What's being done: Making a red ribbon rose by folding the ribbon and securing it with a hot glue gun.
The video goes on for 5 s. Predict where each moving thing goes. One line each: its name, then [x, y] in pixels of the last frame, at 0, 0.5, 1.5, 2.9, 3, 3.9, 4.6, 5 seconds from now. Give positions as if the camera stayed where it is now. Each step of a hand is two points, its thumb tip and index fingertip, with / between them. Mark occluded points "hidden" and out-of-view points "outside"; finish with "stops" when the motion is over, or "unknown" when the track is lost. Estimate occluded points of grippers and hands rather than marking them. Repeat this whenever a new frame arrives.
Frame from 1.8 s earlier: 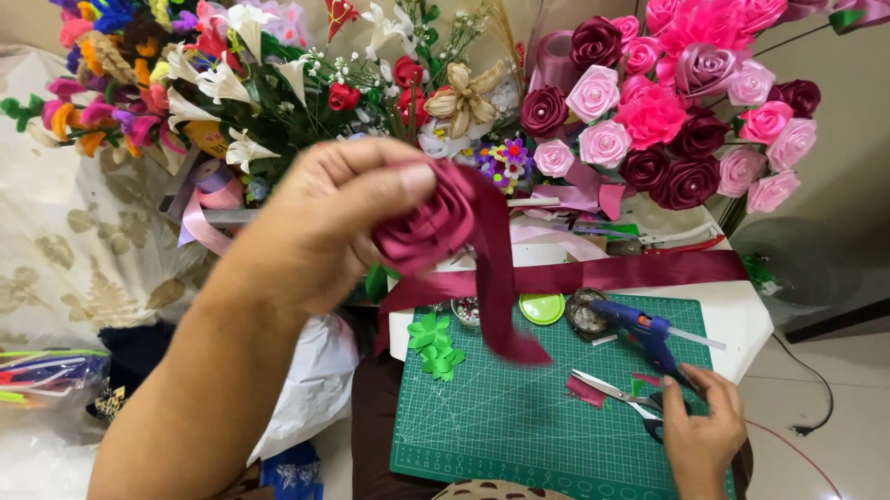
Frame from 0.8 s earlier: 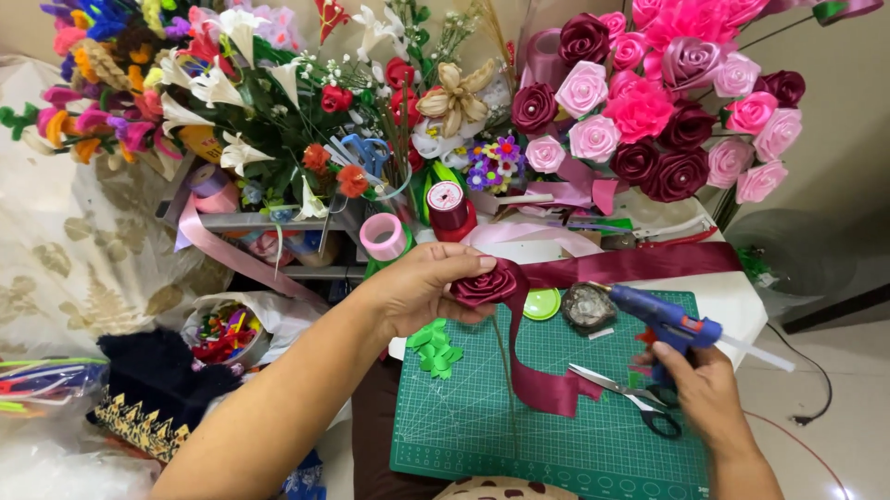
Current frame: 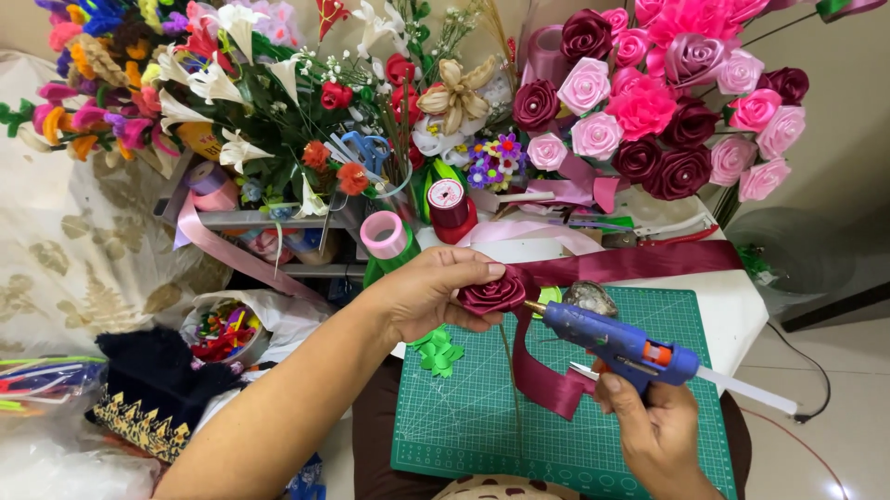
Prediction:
dark red ribbon rose with wire stem and loose tail: [494, 292] [498, 291] [500, 292] [566, 378] [568, 377] [560, 362] [546, 360] [518, 336]
blue hot glue gun: [623, 347] [624, 345] [638, 314] [628, 317] stops
left hand: [502, 271]/[502, 281] [506, 270]/[506, 279] [504, 269]/[507, 271] [566, 370]/[565, 357] [566, 369]/[564, 357] [512, 339]/[525, 284] [543, 349]/[543, 347] [505, 314]/[509, 317]
right hand: [609, 374]/[597, 366] [608, 375]/[602, 369] [635, 332]/[635, 332] [571, 377]/[569, 362] [571, 376]/[571, 365] [579, 355]/[571, 352] [559, 354]/[551, 340] [578, 333]/[570, 305]

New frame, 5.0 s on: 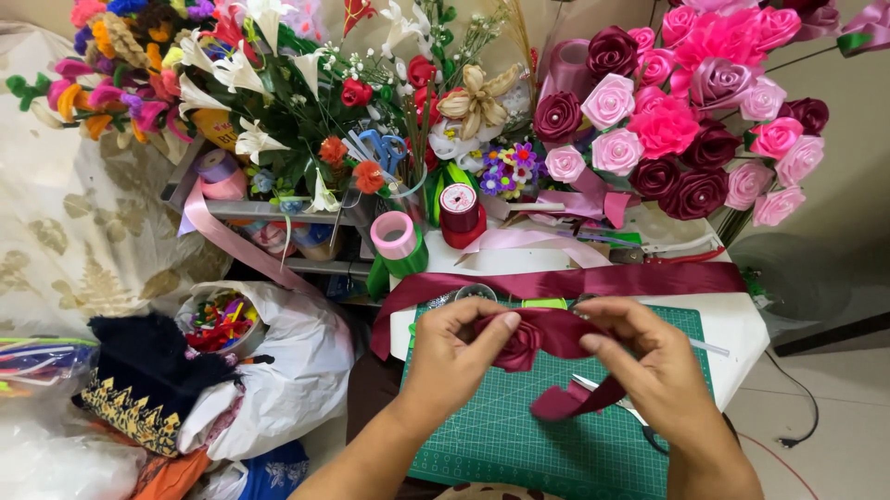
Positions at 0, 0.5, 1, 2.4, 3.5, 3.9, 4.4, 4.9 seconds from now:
dark red ribbon rose with wire stem and loose tail: [526, 340] [534, 352] [537, 352] [547, 368] [475, 297] [476, 294] [484, 301] [488, 301]
blue hot glue gun: [641, 342] [641, 342] [641, 342] [641, 342] [637, 328] [648, 347] [601, 353] [602, 349]
left hand: [516, 317]/[519, 320] [527, 328]/[530, 332] [524, 327]/[525, 328] [543, 345]/[540, 345] [481, 276]/[483, 288] [482, 276]/[487, 288] [493, 281]/[496, 295] [495, 281]/[499, 294]
right hand: [585, 341]/[578, 312] [573, 357]/[561, 307] [557, 354]/[540, 330] [554, 359]/[553, 347] [629, 345]/[639, 356] [634, 373]/[626, 355] [592, 379]/[592, 390] [592, 376]/[590, 377]

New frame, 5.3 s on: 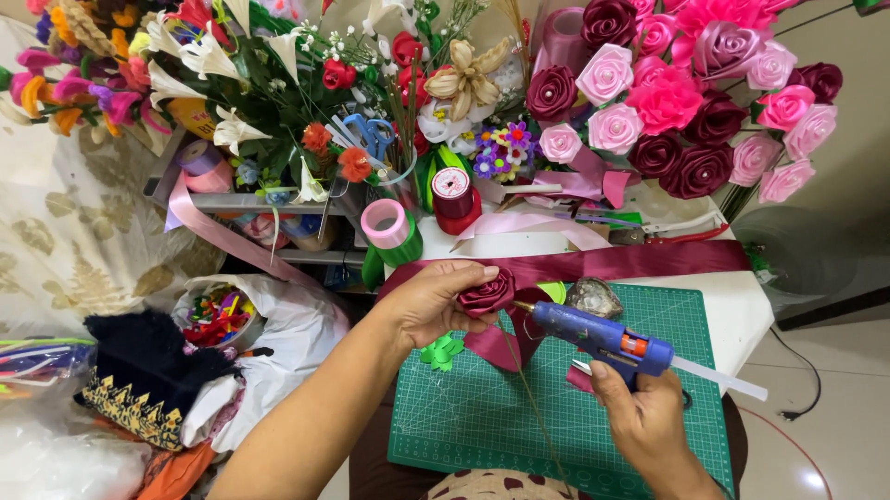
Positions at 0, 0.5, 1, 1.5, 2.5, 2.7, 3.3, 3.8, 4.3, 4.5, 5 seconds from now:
dark red ribbon rose with wire stem and loose tail: [487, 293] [479, 286] [475, 274] [490, 301] [556, 308] [561, 301] [560, 301] [559, 310] [553, 314] [540, 301] [529, 291]
blue hot glue gun: [606, 340] [629, 342] [643, 319] [664, 342] stops
left hand: [493, 271]/[499, 282] [486, 266]/[490, 278] [481, 249]/[490, 262] [500, 272]/[498, 285] [564, 285]/[559, 293] [566, 280]/[556, 289] [555, 291]/[541, 250] [556, 302]/[554, 288] [556, 305]/[560, 296] [542, 289]/[547, 293] [526, 277]/[531, 278]
right hand: [596, 366]/[594, 364] [625, 372]/[621, 368] [636, 334]/[635, 331] [647, 419]/[667, 406] [582, 333]/[561, 299] [585, 337]/[564, 289] [562, 298]/[555, 290] [556, 304]/[549, 306] [552, 306]/[566, 325] [548, 306]/[562, 267] [565, 297]/[544, 263]

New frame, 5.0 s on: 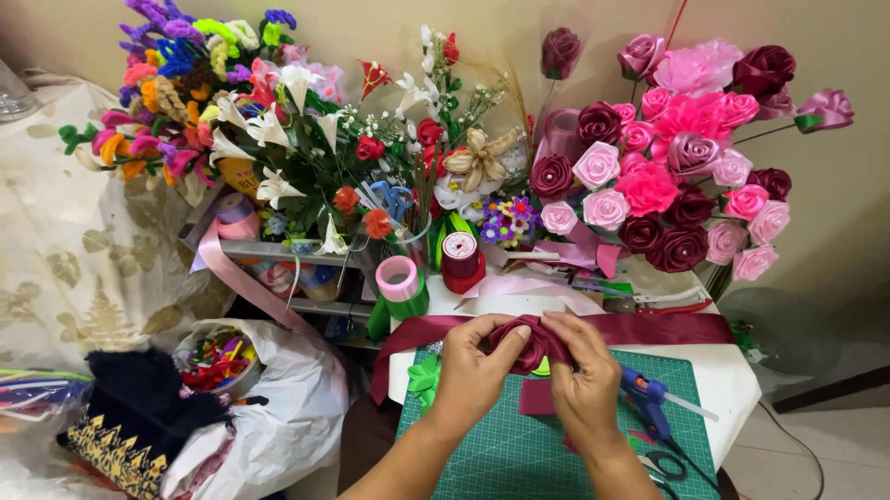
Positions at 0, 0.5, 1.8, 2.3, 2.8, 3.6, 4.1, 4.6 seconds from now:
dark red ribbon rose with wire stem and loose tail: [527, 343] [533, 349] [541, 364] [537, 363] [489, 308] [486, 344] [486, 355] [494, 356]
blue hot glue gun: [641, 387] [641, 387] [641, 387] [641, 387] [641, 387] [636, 377] [650, 418] [622, 400]
left hand: [525, 329]/[530, 330] [532, 333]/[534, 330] [543, 352]/[543, 339] [541, 349]/[543, 348] [499, 289]/[499, 292] [502, 326]/[477, 336] [499, 338]/[496, 348] [507, 340]/[503, 347]
right hand: [560, 351]/[541, 318] [548, 363]/[542, 344] [546, 361]/[545, 355] [541, 357]/[540, 351] [586, 392]/[580, 370] [633, 403]/[639, 396] [631, 452]/[628, 437] [610, 432]/[598, 431]

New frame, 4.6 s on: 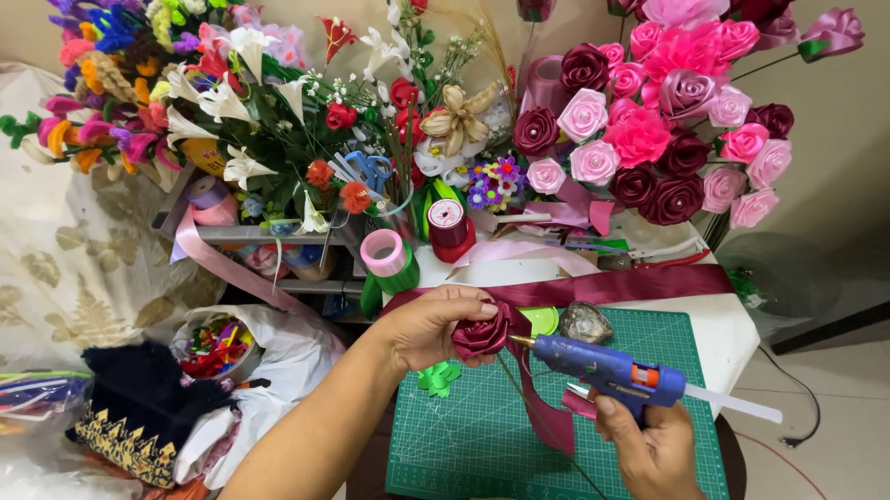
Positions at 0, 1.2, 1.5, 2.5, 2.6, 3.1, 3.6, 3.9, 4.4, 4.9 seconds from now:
dark red ribbon rose with wire stem and loose tail: [483, 331] [480, 320] [476, 313] [501, 377] [516, 396] [542, 388] [547, 377] stops
blue hot glue gun: [612, 371] [659, 340] [635, 337] [627, 342] stops
left hand: [495, 313]/[491, 320] [493, 304]/[488, 316] [489, 295]/[484, 297] [519, 361]/[518, 362] [538, 381]/[539, 379] [540, 379]/[546, 373] [548, 363]/[554, 366] [530, 336]/[545, 301] [548, 369]/[551, 358] [546, 369]/[545, 353]
right hand: [605, 397]/[594, 395] [648, 364]/[649, 359] [631, 354]/[635, 362] [677, 372]/[697, 327] [609, 397]/[596, 334] [540, 399]/[542, 371] [555, 376]/[557, 376] [560, 369]/[561, 370] [562, 374]/[562, 360] [561, 369]/[556, 361]

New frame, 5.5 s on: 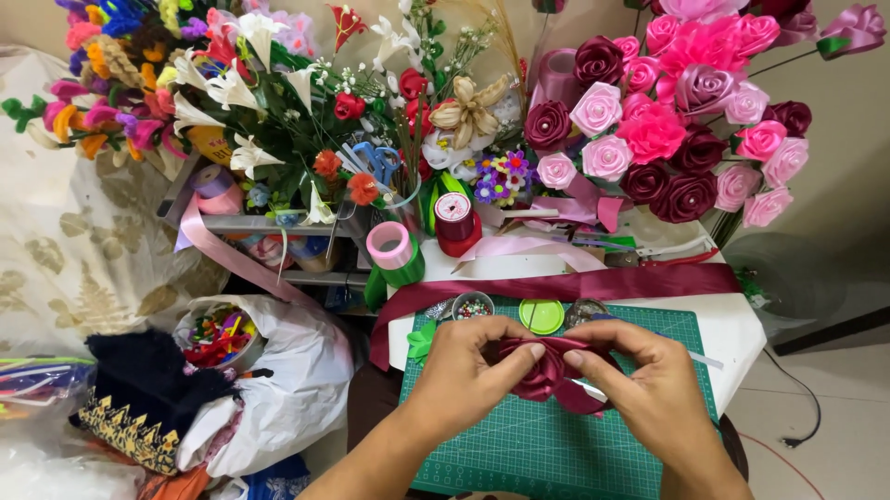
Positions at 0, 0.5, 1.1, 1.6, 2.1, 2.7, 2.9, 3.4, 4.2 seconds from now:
dark red ribbon rose with wire stem and loose tail: [544, 368] [518, 352] [550, 355] [555, 355] [557, 378] stops
left hand: [538, 346]/[539, 356] [520, 327]/[516, 338] [542, 332]/[546, 332] [548, 330]/[549, 327] [528, 333]/[538, 305] [559, 370]/[561, 364] [550, 362]/[549, 360] [552, 364]/[558, 351] [547, 354]/[548, 354]
right hand: [567, 356]/[565, 339] [598, 320]/[598, 303] [565, 337]/[558, 318] [579, 372]/[563, 332] [563, 375]/[561, 351] [560, 372]/[562, 341] [562, 374]/[563, 338] [562, 372]/[566, 341] [579, 364]/[575, 339]

